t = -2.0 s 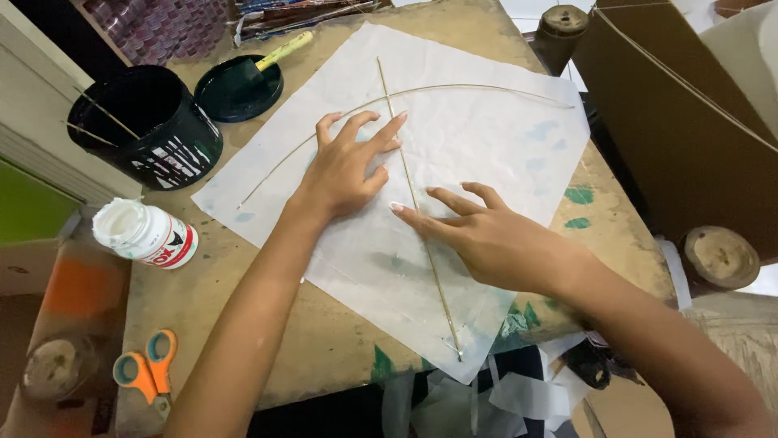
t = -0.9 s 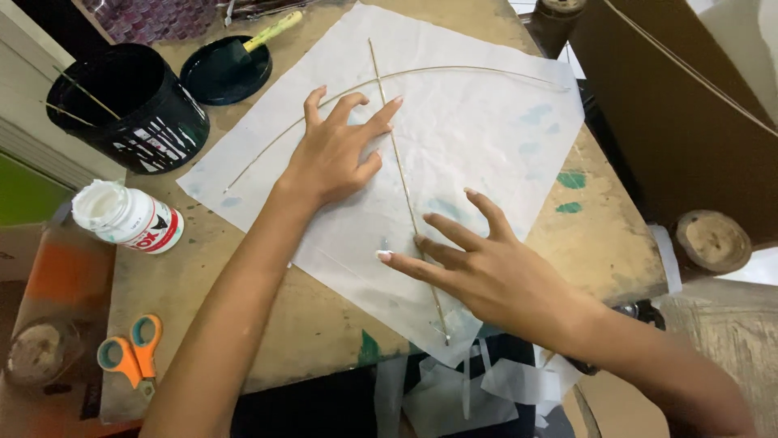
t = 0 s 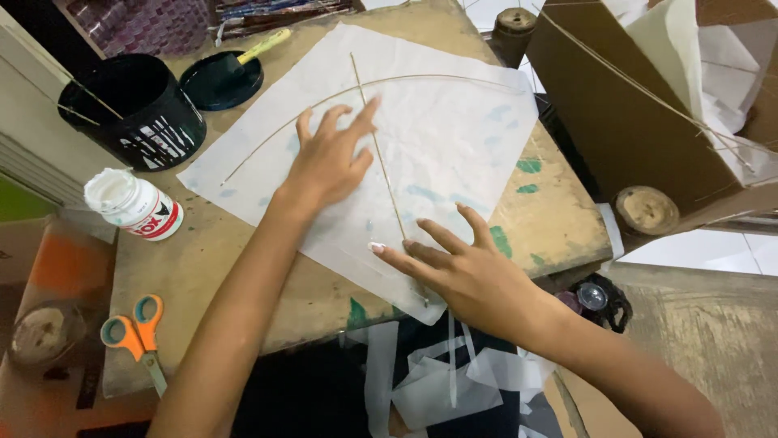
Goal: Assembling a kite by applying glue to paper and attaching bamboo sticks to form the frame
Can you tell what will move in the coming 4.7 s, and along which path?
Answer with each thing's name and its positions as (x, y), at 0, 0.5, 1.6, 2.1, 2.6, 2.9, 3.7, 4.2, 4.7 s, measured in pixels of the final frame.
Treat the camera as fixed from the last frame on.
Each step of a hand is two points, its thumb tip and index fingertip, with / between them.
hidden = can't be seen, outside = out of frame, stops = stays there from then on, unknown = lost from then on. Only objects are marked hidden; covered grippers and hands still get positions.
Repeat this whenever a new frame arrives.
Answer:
bamboo kite frame: (370, 123) (370, 116) (370, 122) (368, 124) (368, 121) (371, 115) (371, 115) (368, 109) (367, 107)
left hand: (364, 151)/(374, 96) (367, 220)/(397, 164) (374, 229)/(394, 171) (374, 232)/(390, 173) (374, 197)/(381, 142) (351, 173)/(357, 115) (346, 123)/(356, 64) (327, 98)/(333, 65) (323, 99)/(328, 59)
right hand: (433, 277)/(379, 244) (463, 290)/(392, 236) (446, 321)/(395, 296) (466, 346)/(394, 331) (471, 281)/(429, 239) (473, 231)/(445, 169) (406, 108)/(393, 36) (366, 107)/(367, 84) (362, 107)/(363, 91)

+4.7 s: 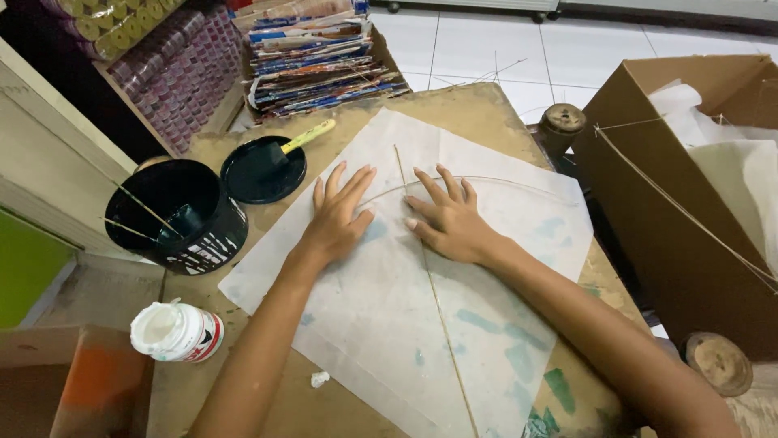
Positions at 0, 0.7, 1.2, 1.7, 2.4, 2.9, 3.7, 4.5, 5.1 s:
left hand: (370, 215)/(375, 172) (369, 220)/(376, 175) (371, 224)/(378, 179) (498, 218)/(507, 188) (536, 198)/(537, 196) (540, 189)/(536, 189) (543, 187)/(538, 186) (542, 186)/(538, 187) (543, 195)/(542, 185)
right hand: (411, 226)/(409, 202) (415, 222)/(410, 208) (491, 189)/(479, 158) (585, 204)/(564, 178) (598, 206)/(570, 190) (595, 207)/(563, 197) (596, 207)/(570, 198) (584, 205)/(569, 196) (610, 202)/(586, 175)

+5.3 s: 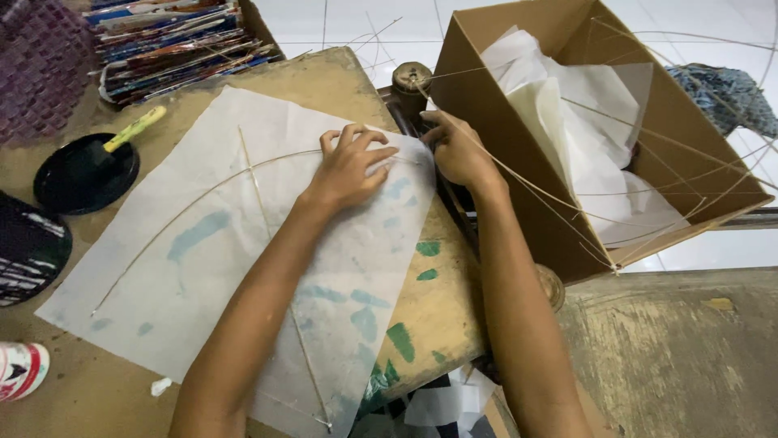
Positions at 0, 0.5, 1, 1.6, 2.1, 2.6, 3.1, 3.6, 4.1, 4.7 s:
bamboo kite frame: (260, 204) (262, 203) (262, 204) (259, 208) (259, 210) (255, 208) (246, 199) stops
left hand: (387, 170)/(393, 158) (383, 177)/(392, 167) (384, 183)/(395, 163) (348, 163)/(349, 136) (241, 169)/(248, 149) (217, 198)/(227, 174) (212, 196)/(220, 179) stops
right hand: (444, 150)/(419, 118) (420, 157)/(437, 121) (413, 159)/(446, 111) (406, 161)/(417, 100) (311, 177)/(296, 147) (268, 182)/(246, 167) (248, 184)/(244, 162) (258, 169)/(213, 129) (247, 159)/(216, 119) (232, 149)/(212, 106)

